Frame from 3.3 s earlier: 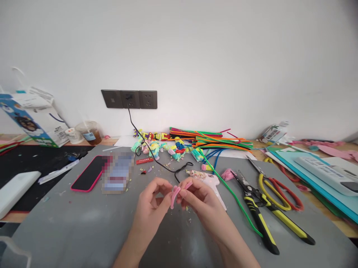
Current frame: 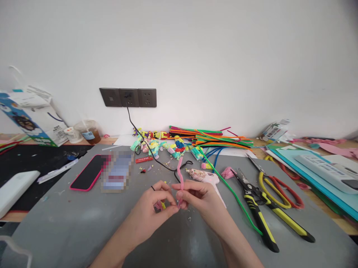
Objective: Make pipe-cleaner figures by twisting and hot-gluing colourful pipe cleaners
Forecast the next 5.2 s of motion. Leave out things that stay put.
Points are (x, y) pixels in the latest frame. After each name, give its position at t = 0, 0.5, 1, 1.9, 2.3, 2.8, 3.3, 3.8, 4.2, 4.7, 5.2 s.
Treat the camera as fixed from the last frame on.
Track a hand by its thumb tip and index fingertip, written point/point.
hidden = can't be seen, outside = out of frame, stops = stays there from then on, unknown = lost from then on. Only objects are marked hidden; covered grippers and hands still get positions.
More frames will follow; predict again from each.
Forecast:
pink pipe cleaner: (181, 179) (194, 178) (191, 178) (178, 189) (191, 184) (179, 194) (182, 188) (185, 202) (181, 213) (180, 198) (179, 211)
left hand: (178, 206)/(176, 215) (170, 187)/(171, 192) (176, 196)/(177, 202) (181, 212)/(182, 221) (175, 185)/(176, 192) (174, 212)/(173, 223) (173, 185)/(172, 192) (174, 190)/(178, 186) (181, 209)/(175, 211) (170, 193)/(173, 198) (179, 212)/(176, 217)
right hand: (175, 193)/(172, 190) (184, 184)/(181, 183) (183, 184)/(182, 183) (177, 196)/(174, 198) (185, 184)/(180, 183) (171, 204)/(171, 203) (189, 183)/(182, 184) (181, 200)/(180, 230) (180, 215)/(182, 248) (178, 198)/(180, 222) (189, 211)/(192, 232)

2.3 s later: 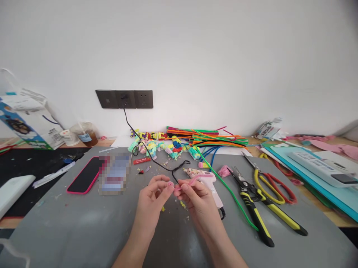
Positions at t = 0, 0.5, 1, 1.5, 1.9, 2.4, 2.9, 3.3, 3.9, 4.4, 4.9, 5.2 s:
pink pipe cleaner: (187, 184) (176, 194) (179, 188) (182, 202) (178, 213) (177, 197) (176, 211) (175, 193) (177, 204) (179, 205) (179, 195) (185, 212)
left hand: (172, 185)/(173, 192) (172, 212)/(171, 223) (170, 186)/(170, 192) (171, 190)/(175, 186) (178, 209)/(173, 211) (167, 193)/(170, 198) (177, 211)/(174, 216) (173, 189)/(171, 202) (176, 202)/(174, 211) (178, 204)/(175, 212) (179, 192)/(179, 205) (186, 216)/(182, 219)
right hand: (181, 183)/(177, 183) (169, 204)/(169, 203) (185, 182)/(179, 184) (178, 200)/(178, 230) (177, 214)/(180, 247) (175, 198)/(178, 221) (186, 211)/(190, 231) (174, 194)/(177, 213) (177, 208)/(183, 228) (178, 206)/(181, 229) (178, 193)/(189, 218) (187, 212)/(198, 227)

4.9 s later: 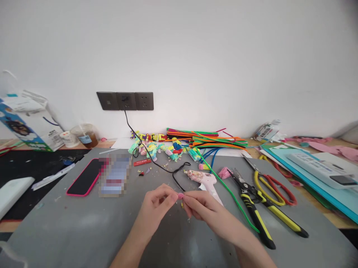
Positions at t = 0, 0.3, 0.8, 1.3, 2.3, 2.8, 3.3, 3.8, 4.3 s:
pink pipe cleaner: (181, 197) (189, 215) (179, 205) (185, 205) (184, 194) (180, 206) (178, 202) (179, 194) (172, 196)
left hand: (180, 193)/(181, 207) (188, 217)/(184, 221) (179, 184)/(176, 199) (181, 204)/(178, 212) (174, 183)/(176, 196) (179, 193)/(176, 203) (179, 192)/(174, 212) (172, 200)/(170, 210) (168, 202)/(166, 213)
right hand: (180, 195)/(191, 219) (188, 213)/(199, 229) (180, 189)/(183, 200) (183, 204)/(187, 211) (179, 185)/(180, 194) (174, 199)/(179, 203) (172, 198)/(174, 201) (180, 203)/(184, 208) (177, 203)/(183, 210)

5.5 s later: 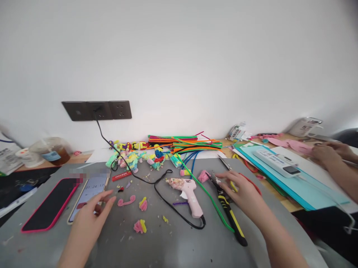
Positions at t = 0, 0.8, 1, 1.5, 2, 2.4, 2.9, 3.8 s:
folded pink pipe-cleaner bundle: (204, 176) (200, 180) (183, 210) (172, 226) (173, 242) (171, 228) (168, 218) (155, 195)
pale pink hot glue gun: (189, 190) (189, 190) (189, 190) (189, 190) (189, 190) (189, 190) (189, 190) (201, 197)
left hand: (115, 197)/(113, 194) (151, 207)/(149, 200) (180, 223)/(177, 206) (169, 225)/(178, 224) (174, 246)/(182, 239) (182, 241)/(176, 230) (173, 226)/(169, 220) (158, 199)/(157, 194)
right hand: (219, 182)/(214, 179) (199, 177)/(196, 177) (185, 212)/(183, 201) (173, 223)/(174, 218) (175, 239)/(171, 232) (199, 200)/(191, 200) (202, 187)/(206, 197) (197, 204)/(199, 224)

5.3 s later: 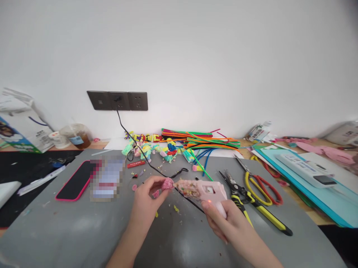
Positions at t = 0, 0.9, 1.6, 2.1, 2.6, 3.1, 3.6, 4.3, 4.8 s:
folded pink pipe-cleaner bundle: (167, 185) (166, 183) (164, 182) (174, 182) (172, 184) (178, 186) (177, 186) (177, 187) (173, 184)
pale pink hot glue gun: (211, 193) (214, 190) (208, 196) (206, 206) stops
pink and yellow pipe-cleaner roll: (197, 168) (197, 168) (197, 168) (197, 168) (198, 160) (201, 164) (187, 173) (185, 176) (189, 177)
left hand: (169, 188)/(168, 184) (169, 187)/(167, 183) (166, 184)/(162, 181) (176, 182)/(167, 177) (173, 182)/(171, 183) (180, 192)/(168, 193) (181, 192)/(168, 193) (179, 192)/(170, 192) (175, 188)/(173, 181)
right hand: (202, 200)/(220, 230) (204, 196)/(217, 224) (210, 208)/(200, 208) (215, 171)/(212, 175) (194, 163)/(198, 164) (196, 164)/(194, 155) (179, 173)/(191, 171) (177, 177)/(187, 176) (185, 182)/(186, 180)

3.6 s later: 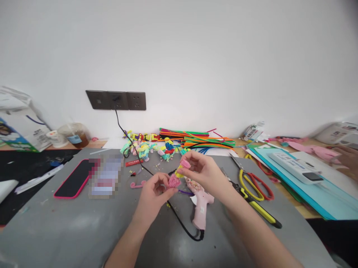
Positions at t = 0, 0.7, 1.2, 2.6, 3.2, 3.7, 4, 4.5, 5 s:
folded pink pipe-cleaner bundle: (173, 182) (174, 183) (169, 180) (173, 186) (171, 189) (171, 192) (169, 191) (120, 175) (133, 182)
pink and yellow pipe-cleaner roll: (182, 168) (180, 172) (184, 173) (187, 176) (189, 181) (189, 186) (187, 185) (117, 158) (138, 165)
left hand: (178, 188)/(165, 189) (175, 187)/(167, 188) (172, 184)/(170, 178) (174, 189)/(172, 179) (174, 194)/(173, 182) (173, 195)/(175, 187) (173, 194)/(173, 187) (119, 171)/(118, 170) (135, 179)/(130, 177)
right hand: (176, 169)/(186, 168) (173, 174)/(183, 172) (181, 178)/(182, 176) (186, 182)/(182, 171) (187, 185)/(186, 182) (185, 190)/(185, 188) (183, 187)/(180, 182) (199, 177)/(197, 174) (195, 213)/(194, 215)

